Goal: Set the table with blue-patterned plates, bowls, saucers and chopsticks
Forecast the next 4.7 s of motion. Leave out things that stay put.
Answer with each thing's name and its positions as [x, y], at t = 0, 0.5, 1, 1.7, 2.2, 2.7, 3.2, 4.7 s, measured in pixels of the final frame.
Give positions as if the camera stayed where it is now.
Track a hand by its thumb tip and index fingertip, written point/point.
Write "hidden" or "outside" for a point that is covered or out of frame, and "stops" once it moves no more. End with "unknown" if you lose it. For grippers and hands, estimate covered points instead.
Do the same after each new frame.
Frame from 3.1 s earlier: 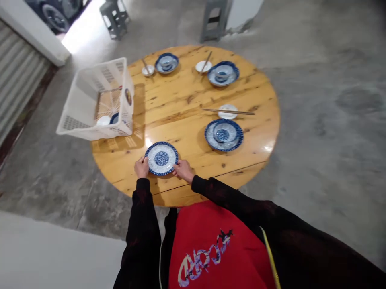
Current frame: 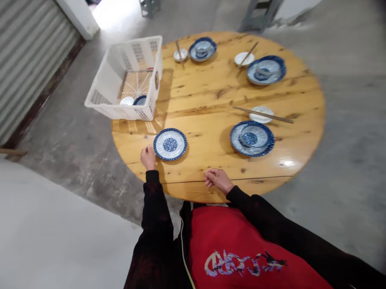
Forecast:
left hand: [148, 146]/[152, 150] [162, 166]/[152, 165] [365, 146]/[345, 146] outside [385, 29]/[382, 34] [347, 5]/[345, 9] outside [164, 10]/[162, 14]
right hand: [202, 174]/[204, 176] [233, 177]/[231, 178] outside/[371, 165] outside outside/[385, 39] outside/[340, 17] outside [160, 18]/[162, 29]

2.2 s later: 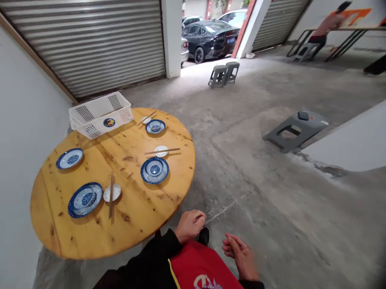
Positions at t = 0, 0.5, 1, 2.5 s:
left hand: [203, 220]/[208, 223] [225, 180]/[229, 182] [217, 128]/[220, 129] [161, 95]/[162, 96]
right hand: [225, 237]/[226, 236] [239, 182]/[235, 187] [230, 129]/[230, 135] [167, 96]/[168, 101]

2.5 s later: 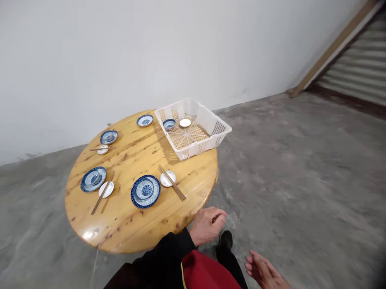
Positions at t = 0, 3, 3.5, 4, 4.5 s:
small blue-patterned bowl: [169, 124] [184, 185] outside outside outside
left hand: [222, 216]/[229, 219] [180, 192]/[181, 194] outside outside outside/[6, 268]

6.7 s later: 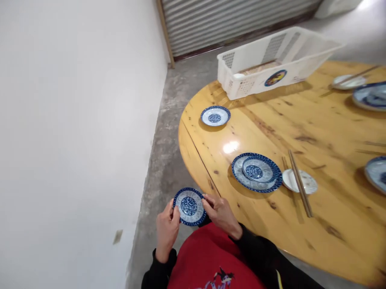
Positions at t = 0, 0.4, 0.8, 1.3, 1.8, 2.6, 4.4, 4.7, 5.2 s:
small blue-patterned bowl: [189, 206] [196, 162] [206, 134] [215, 114] [218, 116] [219, 109] stops
left hand: [177, 207]/[179, 202] [185, 158]/[189, 158] [198, 128]/[201, 129] [212, 107]/[214, 111] [214, 108]/[217, 111] [209, 96]/[214, 97] unknown

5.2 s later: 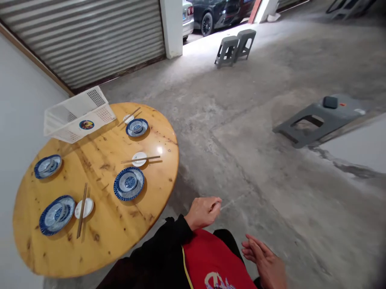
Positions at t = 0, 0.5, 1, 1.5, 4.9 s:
small white saucer: [78, 124] [78, 124] [78, 124] [78, 124] [112, 96]
pair of wooden chopsticks: hidden hidden hidden [103, 85] [101, 112]
left hand: [216, 206]/[221, 204] [210, 131]/[213, 130] [198, 103]/[198, 103] [175, 86]/[176, 86] [109, 92]/[113, 94]
right hand: [246, 236]/[243, 235] [225, 132]/[223, 138] [202, 99]/[202, 106] [180, 87]/[182, 94] [102, 116]/[102, 118]

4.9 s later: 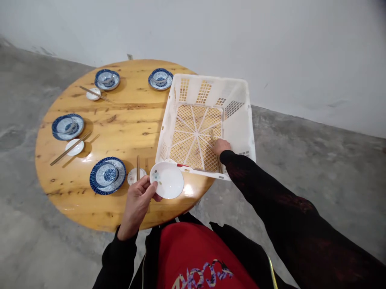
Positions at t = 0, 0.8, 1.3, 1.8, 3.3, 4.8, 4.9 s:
small white saucer: [167, 180] [164, 205] [153, 244] outside outside [34, 56] [45, 56]
pair of wooden chopsticks: [216, 150] [214, 134] [172, 187] [108, 269] outside [46, 68] [53, 67]
left hand: [159, 181]/[160, 185] [157, 211]/[157, 212] [142, 255]/[147, 254] outside outside [27, 49]/[36, 60] [39, 49]/[46, 59]
right hand: [213, 149]/[216, 147] [211, 137]/[209, 136] unknown

